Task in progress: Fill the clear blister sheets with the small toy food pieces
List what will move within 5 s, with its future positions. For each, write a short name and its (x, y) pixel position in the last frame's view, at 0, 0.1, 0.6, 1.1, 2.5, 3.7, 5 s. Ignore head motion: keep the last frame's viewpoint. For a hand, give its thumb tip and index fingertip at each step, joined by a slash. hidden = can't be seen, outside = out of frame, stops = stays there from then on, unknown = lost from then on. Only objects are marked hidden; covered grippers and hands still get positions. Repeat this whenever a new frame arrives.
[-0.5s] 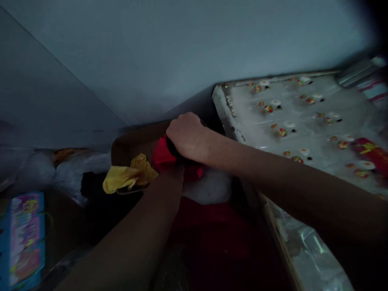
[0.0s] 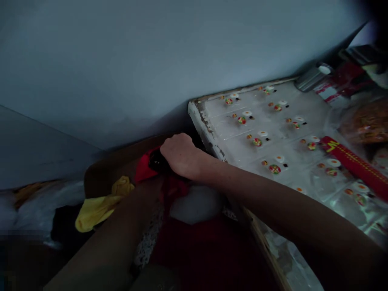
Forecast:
red fabric bag: (156, 171) (155, 176) (141, 188) (151, 174) (154, 186) stops
black zippered purse: (158, 162) (157, 165) (135, 193) (147, 191) (207, 282) (216, 260) (201, 236)
small round gold and blue tin: hidden hidden (76, 217) (118, 224) outside (181, 263) hidden
right hand: (173, 154)/(171, 156) (172, 152)/(170, 155) (152, 184)/(152, 185) (159, 186)/(156, 181) outside/(255, 286) (242, 251)/(246, 255) (220, 230)/(216, 229)

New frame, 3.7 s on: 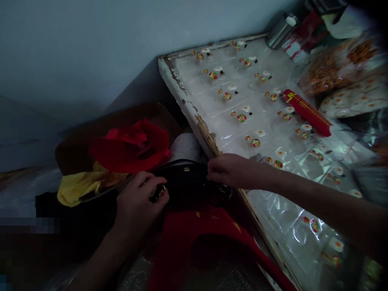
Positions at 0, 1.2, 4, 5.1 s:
black zippered purse: (188, 186) (176, 174) (176, 171) (159, 193)
left hand: (160, 185)/(163, 179) (155, 182)/(163, 182) (160, 192)/(164, 193) (155, 199)/(158, 197)
right hand: (209, 176)/(213, 180) (191, 165)/(189, 168) (174, 183)/(172, 187) unknown

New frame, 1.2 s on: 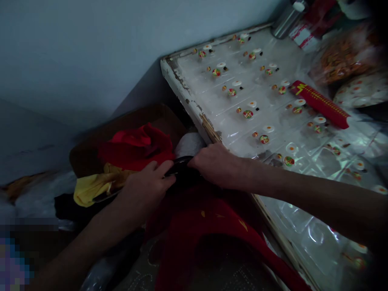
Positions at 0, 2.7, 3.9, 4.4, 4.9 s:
black zippered purse: (184, 174) (183, 171) (168, 193) (183, 174) (182, 181)
small round gold and blue tin: hidden hidden (177, 192) (180, 188) (174, 180)
left hand: (163, 182)/(171, 182) (168, 192)/(172, 193) (165, 199)/(166, 197) (167, 193)/(169, 191) (163, 183)/(166, 181)
right hand: (198, 164)/(196, 167) (181, 182)/(180, 186) unknown

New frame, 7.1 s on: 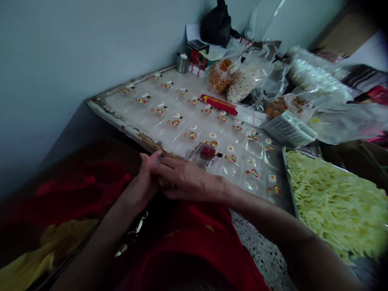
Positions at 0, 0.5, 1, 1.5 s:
black zippered purse: hidden (147, 203) (140, 212) (131, 212)
small round gold and blue tin: (162, 181) (201, 167) (225, 159) (225, 159)
right hand: (164, 191)/(147, 176) (208, 164)/(204, 158) (157, 202)/(159, 206) (141, 207)/(141, 209)

